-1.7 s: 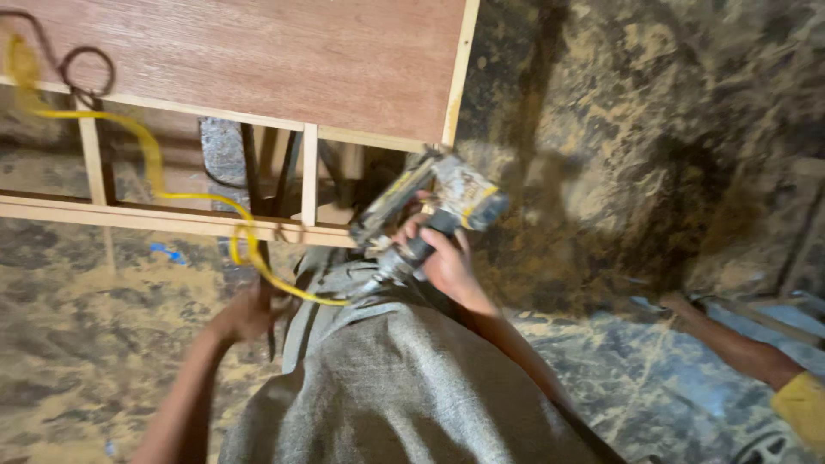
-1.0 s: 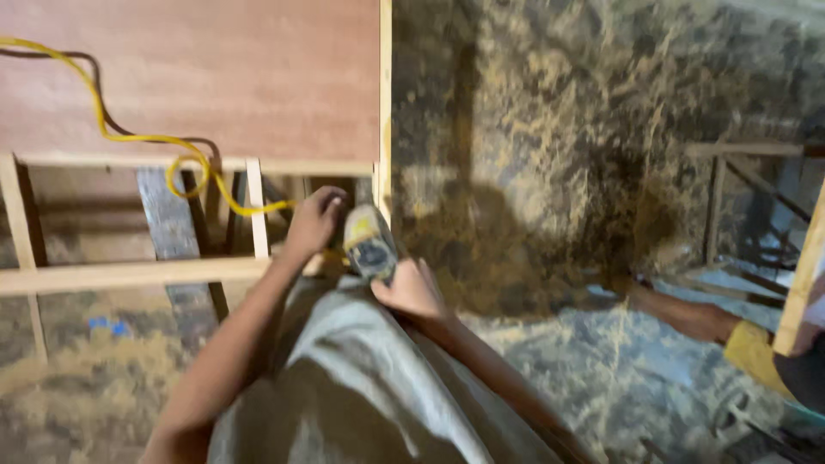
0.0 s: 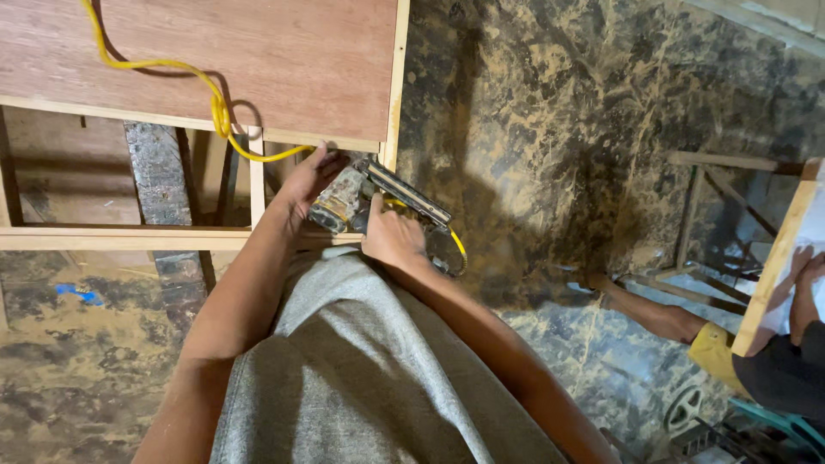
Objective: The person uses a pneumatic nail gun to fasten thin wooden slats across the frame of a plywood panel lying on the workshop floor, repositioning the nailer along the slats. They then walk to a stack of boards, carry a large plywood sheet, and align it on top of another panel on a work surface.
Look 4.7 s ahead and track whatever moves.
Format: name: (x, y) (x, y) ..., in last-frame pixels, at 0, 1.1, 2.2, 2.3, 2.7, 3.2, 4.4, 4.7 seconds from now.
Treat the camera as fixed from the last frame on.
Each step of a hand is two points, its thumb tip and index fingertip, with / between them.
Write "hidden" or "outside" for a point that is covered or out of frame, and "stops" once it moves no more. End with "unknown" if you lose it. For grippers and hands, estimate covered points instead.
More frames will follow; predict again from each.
left hand: (325, 136)/(349, 144) (321, 142)/(344, 142) (325, 197)/(314, 191) (326, 196)/(314, 190) (328, 199)/(315, 192) (328, 194)/(320, 191) (332, 200)/(321, 190) (330, 202)/(319, 192)

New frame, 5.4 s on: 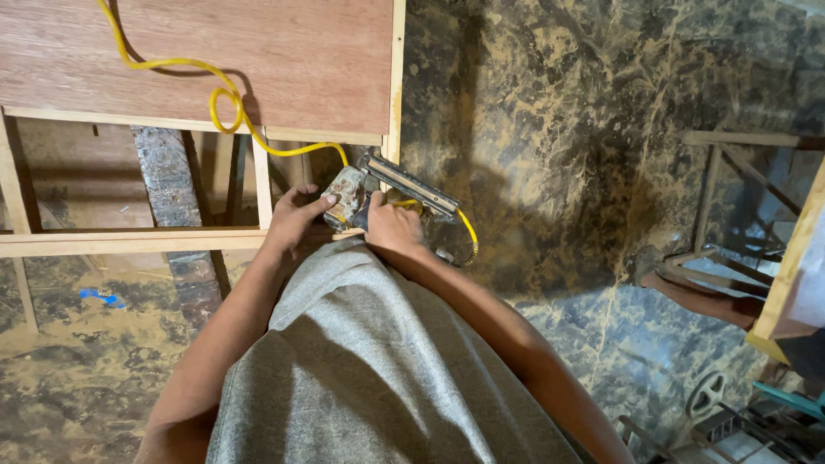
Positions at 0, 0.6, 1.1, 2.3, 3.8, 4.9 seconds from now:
left hand: (331, 198)/(319, 190) (329, 196)/(318, 190) (332, 187)/(324, 187) (331, 196)/(317, 199) (327, 175)/(314, 181) (325, 180)/(310, 184)
right hand: (379, 225)/(381, 207) (373, 227)/(381, 194) (381, 223)/(386, 201) (370, 234)/(384, 203) (361, 225)/(378, 186) (365, 228)/(378, 193)

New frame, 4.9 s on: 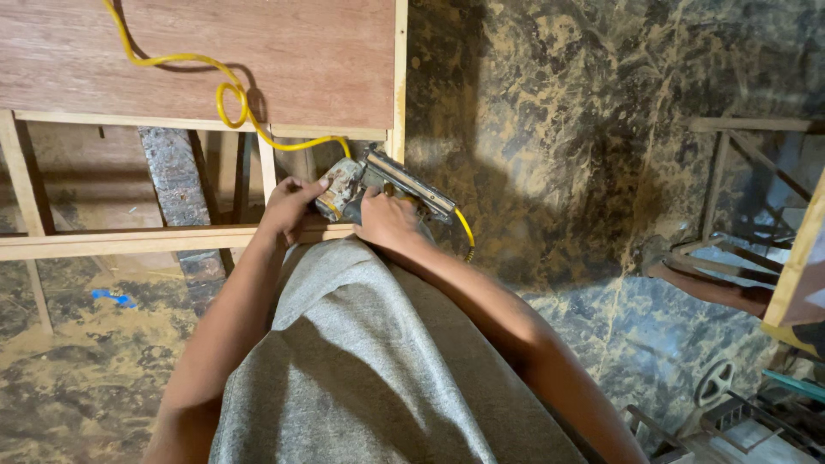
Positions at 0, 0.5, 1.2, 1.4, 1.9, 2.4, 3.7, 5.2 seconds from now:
pneumatic nail gun with yellow hose: (366, 186) (364, 185) (563, 166) (575, 155) (505, 118) outside (300, 78) (300, 78)
left hand: (324, 181)/(310, 186) (299, 172)/(306, 177) (297, 101)/(312, 114) (271, 100)/(302, 108) (279, 110)/(308, 123) (312, 256)/(313, 248) (198, 382)/(201, 371) outside
right hand: (364, 227)/(377, 193) (378, 220)/(381, 181) (531, 184)/(526, 186) (543, 179)/(546, 144) (492, 146)/(488, 145) (395, 41)/outside (230, 293)/(215, 262) outside

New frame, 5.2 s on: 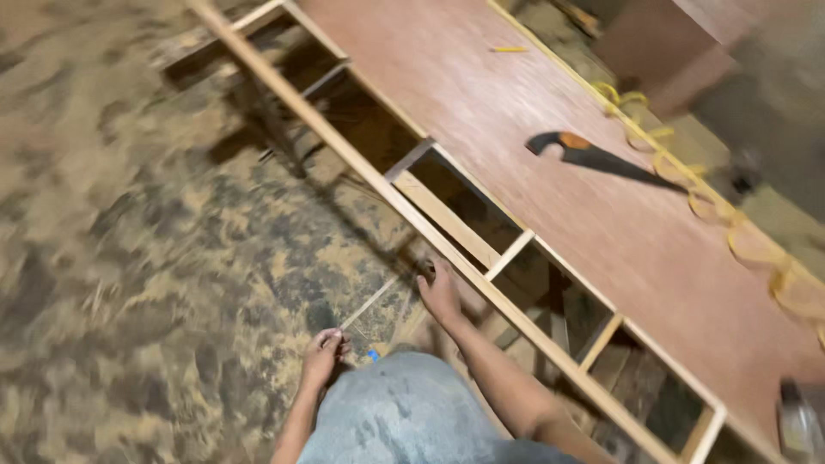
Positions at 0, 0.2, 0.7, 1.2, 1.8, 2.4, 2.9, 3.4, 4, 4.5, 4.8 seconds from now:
left hand: (339, 327)/(344, 326) (315, 289)/(322, 291) (360, 200)/(364, 198) (424, 229)/(424, 212) (426, 231)/(414, 220) (420, 226)/(403, 218) (421, 224)/(408, 219) (416, 224)/(397, 220) (420, 226)/(407, 221) stops
right hand: (418, 275)/(430, 256) (422, 274)/(439, 258) (475, 309)/(499, 307) (475, 272)/(473, 293) (476, 273)/(473, 294) (471, 275)/(469, 298) (473, 273)/(469, 293) (468, 273)/(460, 303) (471, 276)/(467, 300) (471, 275)/(469, 295) (473, 277)/(473, 297)

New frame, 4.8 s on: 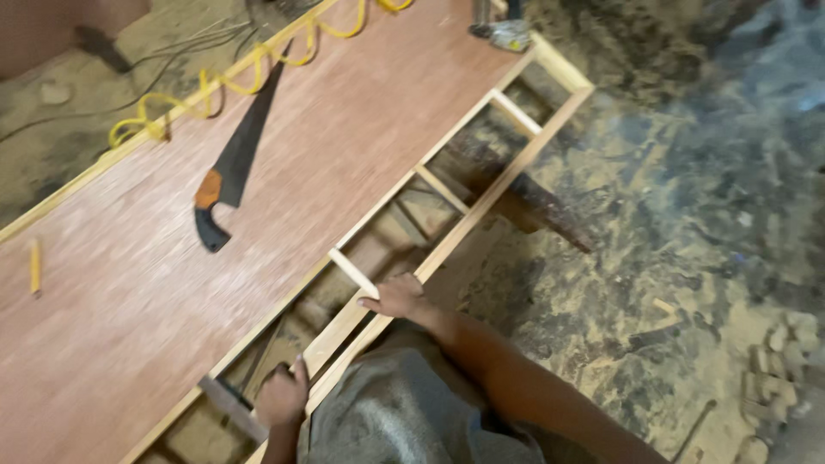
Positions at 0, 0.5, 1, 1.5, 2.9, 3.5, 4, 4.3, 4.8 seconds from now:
pneumatic nail gun with yellow hose: (503, 26) (503, 26) (503, 26) outside hidden (306, 179) hidden hidden hidden
left hand: (300, 359)/(291, 373) (298, 346)/(282, 352) (355, 310)/(330, 313) (353, 294)/(341, 301) outside outside outside outside outside
right hand: (360, 303)/(377, 296) (426, 175)/(433, 174) (491, 63)/(507, 37) (460, 38)/(464, 14) unknown

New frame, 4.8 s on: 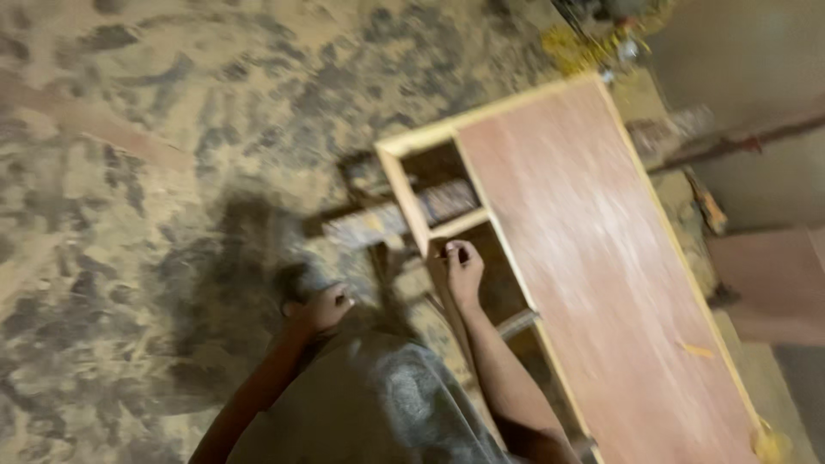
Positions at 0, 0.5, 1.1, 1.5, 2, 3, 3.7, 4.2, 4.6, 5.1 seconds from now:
left hand: (357, 297)/(349, 279) (196, 248)/(203, 241) (130, 15)/(128, 16) outside outside outside outside outside outside outside
right hand: (452, 247)/(448, 248) (347, 179)/(351, 175) outside outside outside outside outside outside outside outside

